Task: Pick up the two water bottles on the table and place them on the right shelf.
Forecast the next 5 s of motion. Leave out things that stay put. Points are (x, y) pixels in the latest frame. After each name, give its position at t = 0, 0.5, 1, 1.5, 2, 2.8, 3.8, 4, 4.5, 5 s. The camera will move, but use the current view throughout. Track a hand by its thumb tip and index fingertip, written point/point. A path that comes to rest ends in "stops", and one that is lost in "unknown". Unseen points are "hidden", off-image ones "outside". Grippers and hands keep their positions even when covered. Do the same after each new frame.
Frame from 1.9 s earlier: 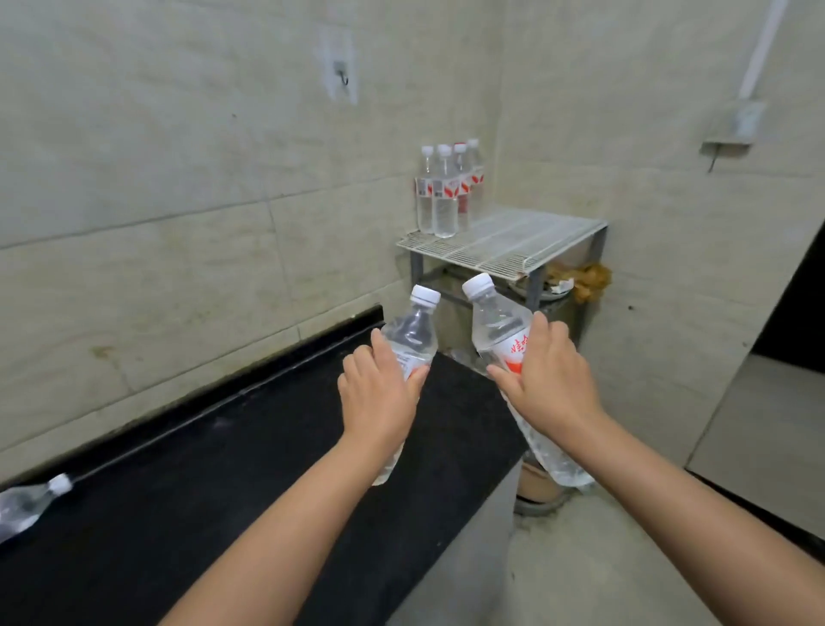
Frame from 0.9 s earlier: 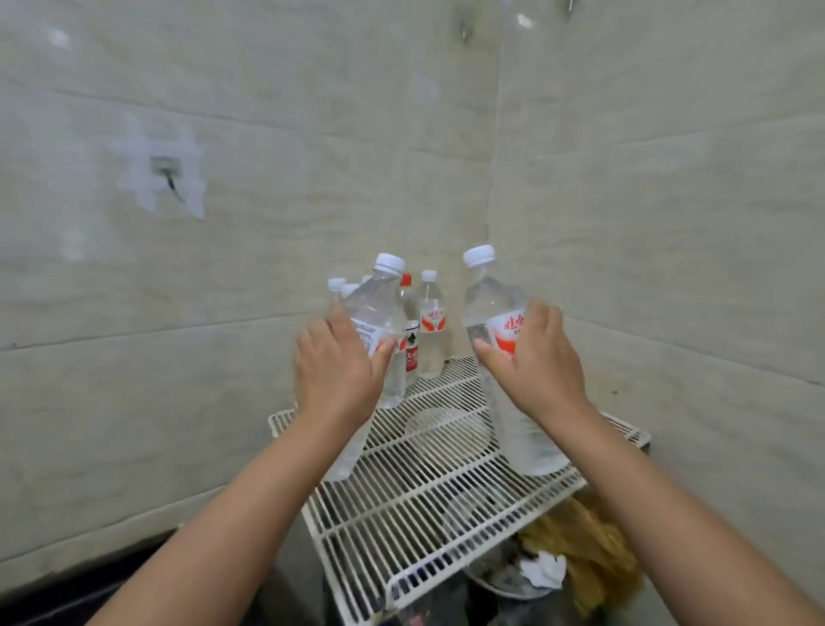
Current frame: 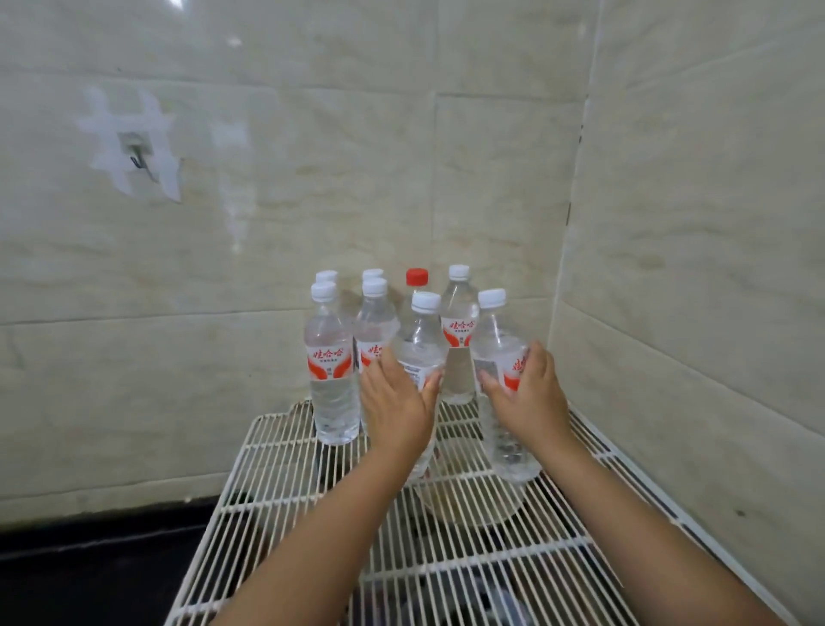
clear water bottle with white cap: (419, 383) (408, 392) (412, 396) (427, 394) (436, 363) (426, 364) hidden hidden hidden hidden
clear water bottle with white cap: (504, 387) (505, 397) (518, 401) (517, 403) (486, 358) (469, 359) hidden hidden hidden hidden
left hand: (439, 354)/(389, 354) (418, 382)/(373, 346) (428, 332)/(386, 289) (452, 308)/(436, 278) (445, 290)/(438, 276) (413, 299)/(423, 277) unknown
right hand: (479, 372)/(527, 336) (487, 391)/(524, 347) (507, 393)/(534, 331) (505, 321)/(501, 300) (475, 283)/(486, 275) (453, 288)/(468, 266) unknown

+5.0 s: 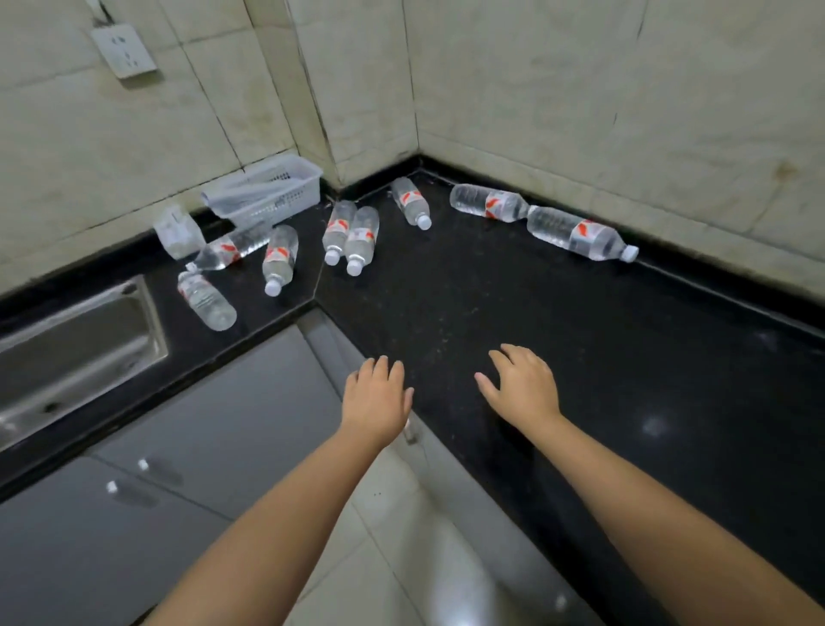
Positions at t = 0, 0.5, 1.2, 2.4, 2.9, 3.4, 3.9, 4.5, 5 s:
clear water bottle with white cap: (491, 203) (491, 203) (489, 199) (464, 271) (457, 261) (537, 244) outside hidden hidden
clear water bottle with white cap: (580, 235) (580, 235) (577, 235) (523, 323) (512, 334) (582, 328) outside hidden hidden
left hand: (409, 383)/(397, 361) (454, 226)/(453, 214) (493, 207)/(499, 194) (483, 277)/(483, 254) (488, 258)/(490, 243) (576, 247)/(610, 199) outside unknown
right hand: (483, 397)/(498, 376) (527, 242)/(548, 237) (559, 237)/(575, 212) (531, 288)/(574, 295) (528, 297)/(560, 303) (583, 287)/(627, 294) unknown

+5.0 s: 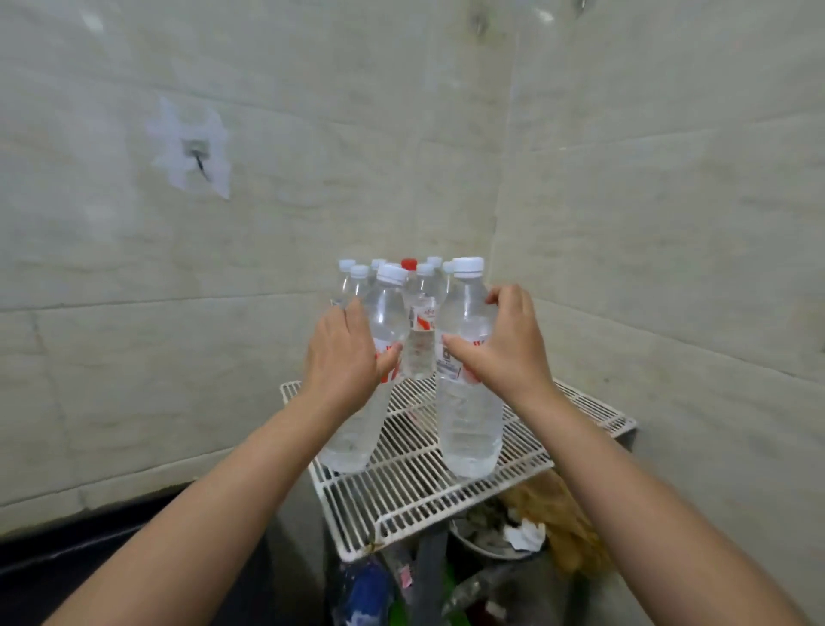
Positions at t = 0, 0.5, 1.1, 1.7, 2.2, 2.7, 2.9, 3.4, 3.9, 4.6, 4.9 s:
clear water bottle with white cap: (369, 368) (391, 333) (380, 340) (385, 336) (393, 337) (387, 345) (386, 345) (385, 336) (381, 335) (390, 330) (404, 345)
clear water bottle with white cap: (469, 368) (443, 329) (442, 332) (447, 335) (460, 336) (445, 338) (444, 336) (424, 326) (415, 328) (422, 326) (436, 316)
left hand: (397, 338)/(357, 299) (417, 308)/(380, 305) (397, 322)/(357, 292) (384, 276)/(381, 275) (386, 280)/(380, 272) (382, 286)/(374, 266) (391, 289)/(374, 267) (386, 281)/(373, 263) (383, 282)/(367, 264) (374, 280)/(365, 260) (303, 323)/(288, 310)
right hand: (443, 334)/(479, 300) (424, 313)/(439, 291) (432, 305)/(446, 292) (427, 288)/(444, 283) (451, 289)/(436, 282) (433, 289)/(425, 282) (429, 293)/(442, 289) (406, 284)/(422, 280) (399, 281)/(390, 267) (407, 280)/(403, 261) (364, 313)/(357, 305)

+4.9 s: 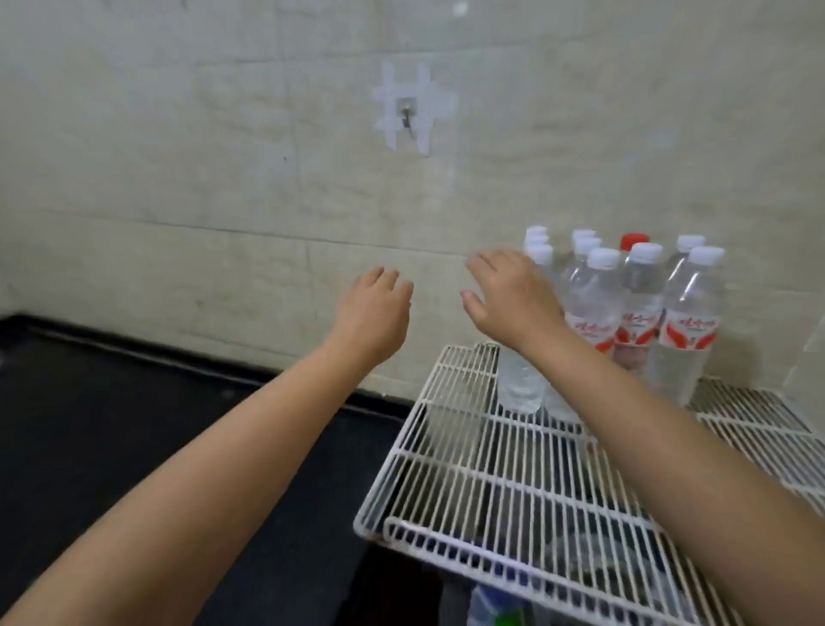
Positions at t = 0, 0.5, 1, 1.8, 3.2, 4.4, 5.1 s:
left hand: (396, 300)/(397, 284) outside outside outside outside outside outside
right hand: (467, 305)/(477, 294) outside outside outside outside outside outside

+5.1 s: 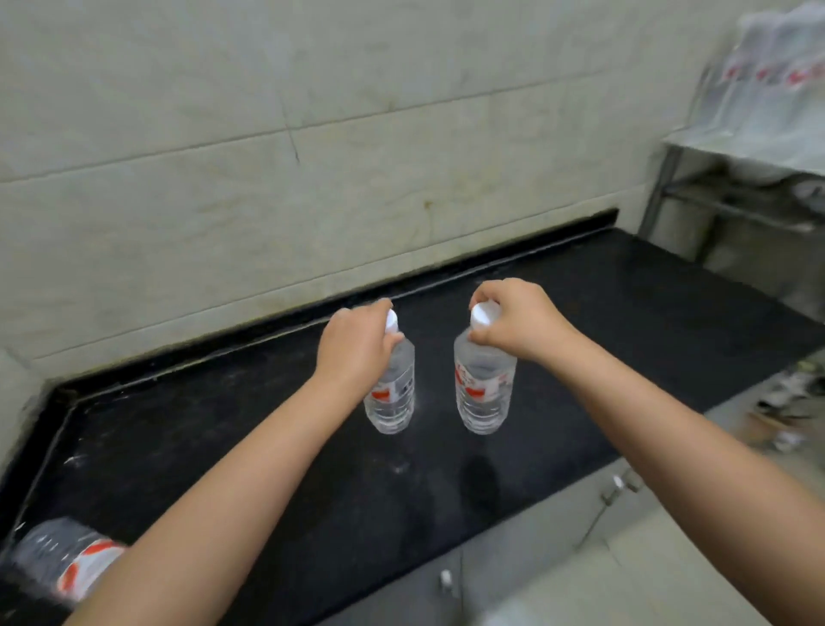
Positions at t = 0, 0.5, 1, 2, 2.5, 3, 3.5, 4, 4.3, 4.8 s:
clear water bottle with white cap: (389, 381) (706, 264) (807, 147) outside (791, 99) (798, 98) (794, 94) stops
clear water bottle with white cap: (483, 377) outside outside outside outside outside outside outside outside outside
left hand: (401, 324)/(385, 309) (791, 179)/(754, 168) outside outside outside outside outside outside outside outside
right hand: (464, 330)/(463, 307) outside outside outside outside outside outside outside outside outside

